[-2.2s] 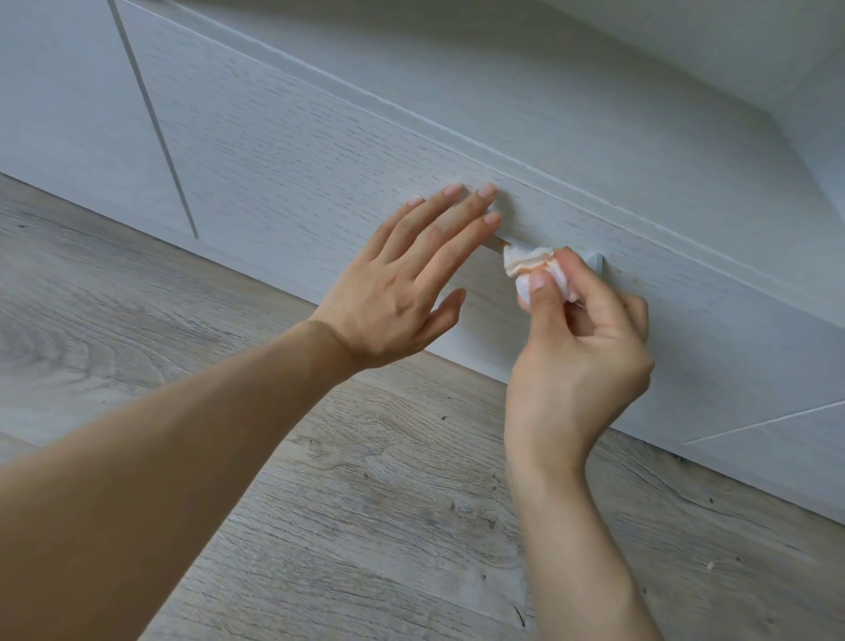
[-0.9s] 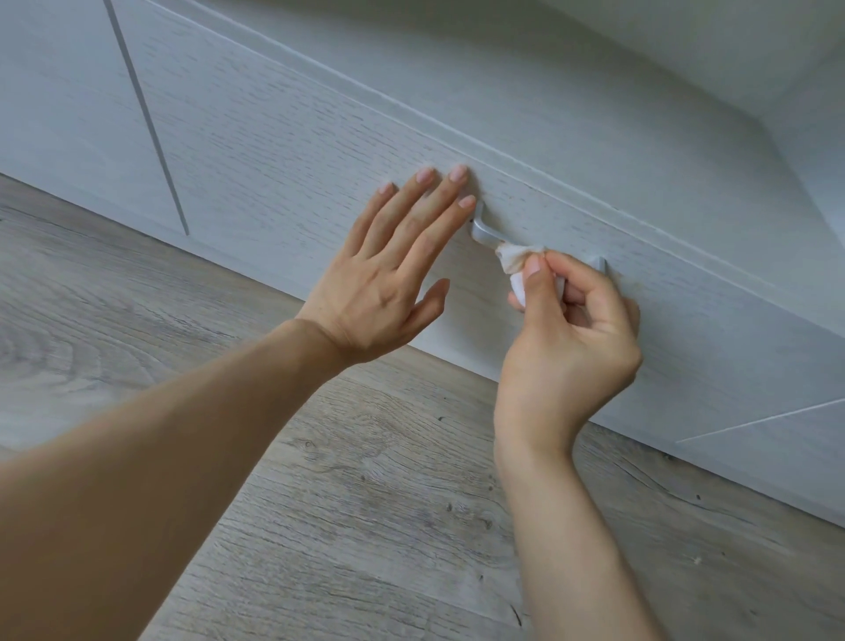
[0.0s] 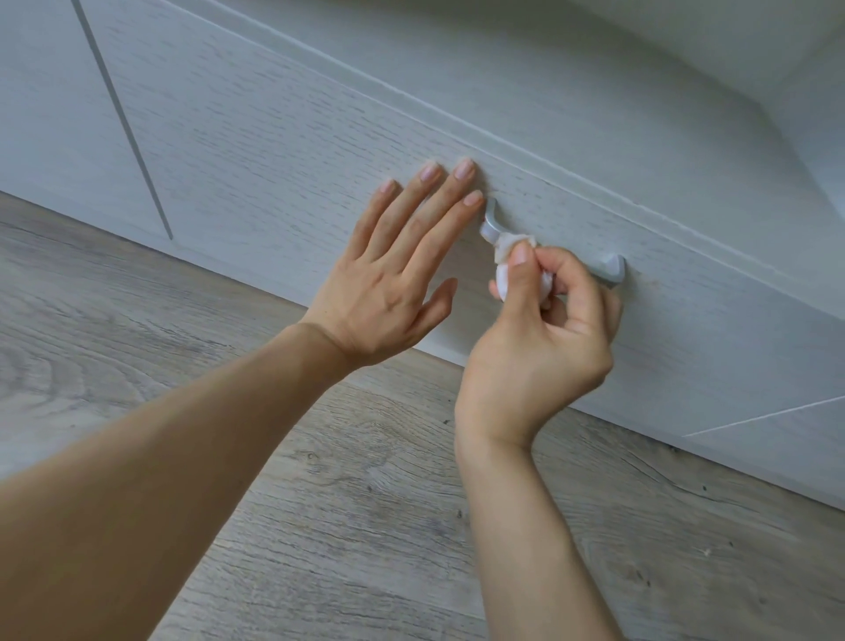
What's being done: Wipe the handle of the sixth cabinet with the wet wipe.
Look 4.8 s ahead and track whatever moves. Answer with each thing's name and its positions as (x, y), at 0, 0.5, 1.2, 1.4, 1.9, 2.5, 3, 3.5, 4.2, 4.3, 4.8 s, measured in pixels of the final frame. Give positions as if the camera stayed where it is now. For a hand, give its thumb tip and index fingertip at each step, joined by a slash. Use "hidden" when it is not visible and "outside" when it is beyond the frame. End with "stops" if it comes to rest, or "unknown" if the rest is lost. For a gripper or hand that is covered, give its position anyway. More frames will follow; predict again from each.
crumpled white wet wipe with orange stains: (518, 264) (551, 276) (504, 258) (496, 249) (443, 222) (481, 231) (502, 244) (502, 240) (619, 282) (534, 302) (580, 280)
left hand: (451, 264)/(463, 181) (449, 263)/(462, 183) (428, 252)/(429, 165) (427, 250)/(432, 164) (403, 250)/(391, 160) (413, 247)/(404, 155) (414, 245)/(407, 149) (434, 250)/(437, 155) (449, 249)/(458, 151) (449, 248)/(459, 149) (436, 241)/(451, 138)
right hand: (525, 248)/(524, 252) (521, 240)/(544, 250) (493, 240)/(507, 241) (488, 233)/(502, 238) (441, 208)/(449, 205) (481, 214)/(491, 221) (494, 233)/(498, 247) (482, 225)/(494, 234) (614, 276)/(624, 267) (549, 300)/(552, 289) (579, 268)/(584, 269)

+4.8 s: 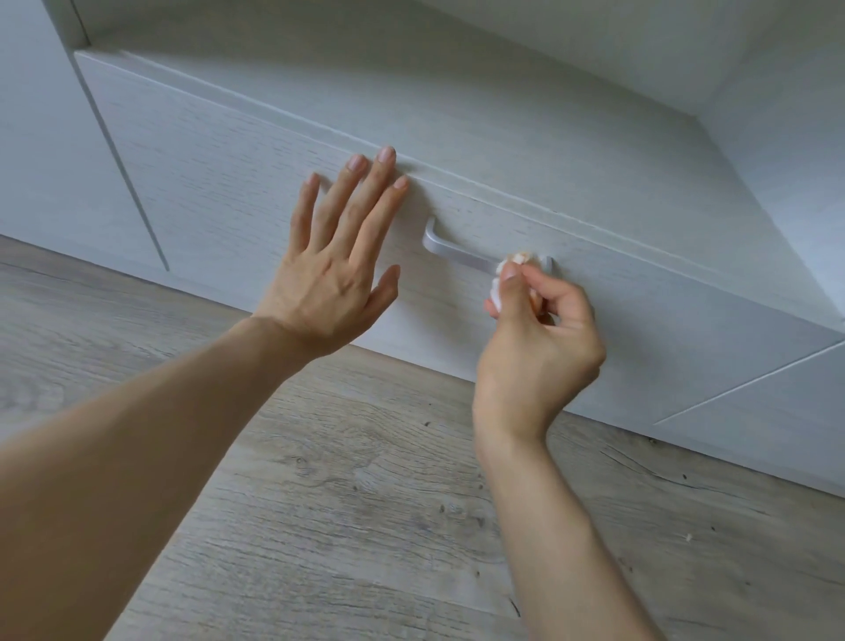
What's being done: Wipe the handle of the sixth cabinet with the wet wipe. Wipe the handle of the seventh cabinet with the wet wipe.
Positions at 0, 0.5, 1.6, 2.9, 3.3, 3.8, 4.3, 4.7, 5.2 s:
crumpled white wet wipe with orange stains: (508, 278) (391, 238) hidden hidden hidden hidden hidden outside hidden
left hand: (391, 255)/(391, 169) (358, 248)/(347, 162) unknown
right hand: (507, 268)/(510, 268) (399, 231)/(398, 225) unknown

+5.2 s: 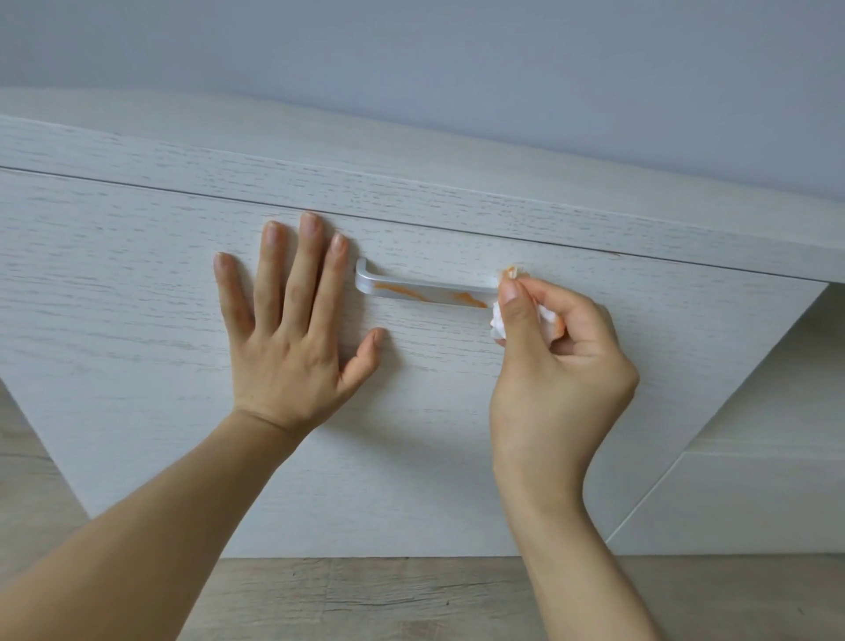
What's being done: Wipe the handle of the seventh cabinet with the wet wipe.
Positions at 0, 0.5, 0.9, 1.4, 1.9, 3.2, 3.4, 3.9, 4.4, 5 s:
crumpled white wet wipe with orange stains: (518, 309) (496, 324) (484, 321) (495, 309) (515, 314) (446, 308) (439, 306) (447, 307) (424, 305) (409, 306)
left hand: (380, 319)/(333, 231) (377, 317)/(334, 230) (379, 318)/(334, 232) (377, 319)/(334, 233) (377, 320)/(332, 234) (375, 317)/(334, 234) (374, 317)/(331, 233) (375, 316)/(332, 230) (374, 315)/(332, 230) (338, 336)/(311, 260)
right hand: (513, 282)/(514, 281) (490, 291)/(490, 291) (484, 295)/(491, 291) (490, 290)/(491, 286) (528, 294)/(521, 278) (446, 300)/(447, 293) (442, 299)/(445, 289) (447, 292)/(453, 276) (429, 291)/(427, 279) (411, 291)/(418, 275)

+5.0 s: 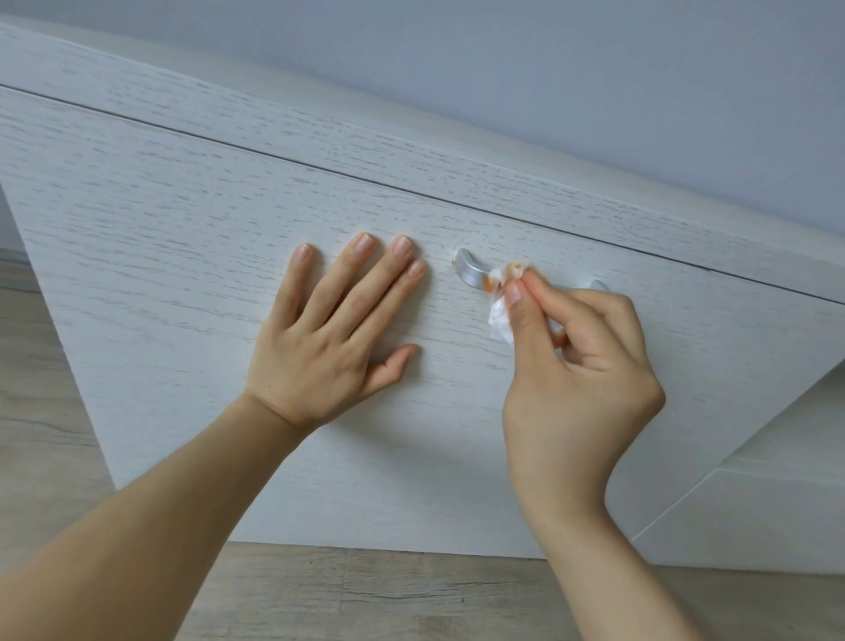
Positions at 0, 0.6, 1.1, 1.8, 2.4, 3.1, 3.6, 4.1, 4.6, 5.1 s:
crumpled white wet wipe with orange stains: (512, 303) (512, 302) (495, 299) (463, 288) (526, 304) (601, 313) (613, 256) outside hidden hidden
left hand: (411, 326)/(408, 247) (418, 317)/(397, 232) (418, 323)/(397, 238) (417, 324)/(400, 238) (415, 325)/(399, 240) (411, 323)/(395, 241) (408, 261)/(412, 166) outside unknown
right hand: (518, 288)/(525, 273) (518, 285)/(526, 262) (504, 271)/(501, 258) (460, 262)/(461, 257) (528, 282)/(531, 268) (618, 288)/(614, 273) (592, 237)/(597, 220) outside unknown

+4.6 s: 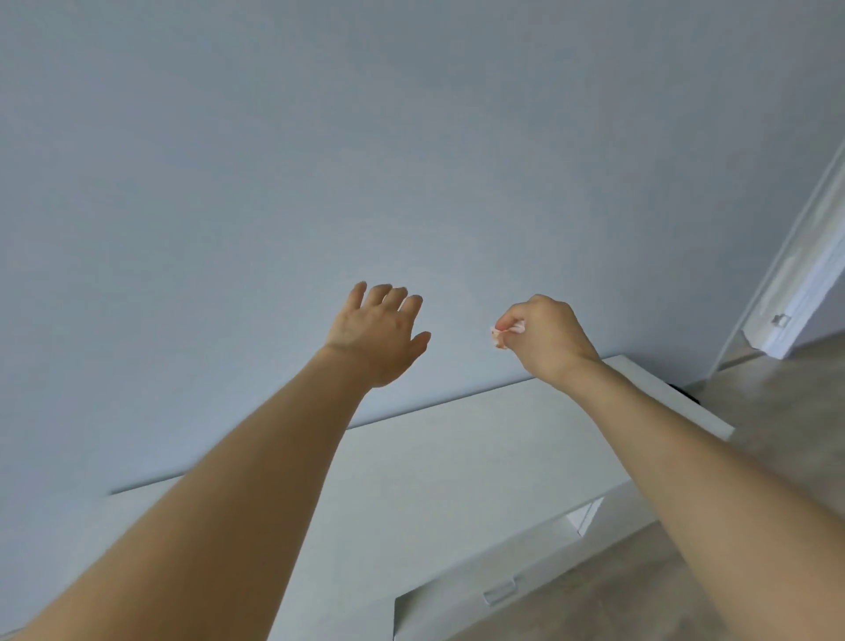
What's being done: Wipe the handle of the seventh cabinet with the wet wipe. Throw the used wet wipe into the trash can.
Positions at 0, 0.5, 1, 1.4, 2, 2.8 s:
crumpled white wet wipe with orange stains: (503, 332) (690, 298) (814, 275) outside (764, 297) (684, 379)
left hand: (427, 325)/(418, 286) (621, 297)/(611, 268) (748, 279)/(739, 258) (801, 277)/(788, 260) (732, 303)/(720, 294) (677, 383)/(664, 381)
right hand: (507, 329)/(495, 335) (691, 297)/(682, 300) (815, 273)/(807, 273) outside (765, 291)/(760, 294) (682, 374)/(678, 376)

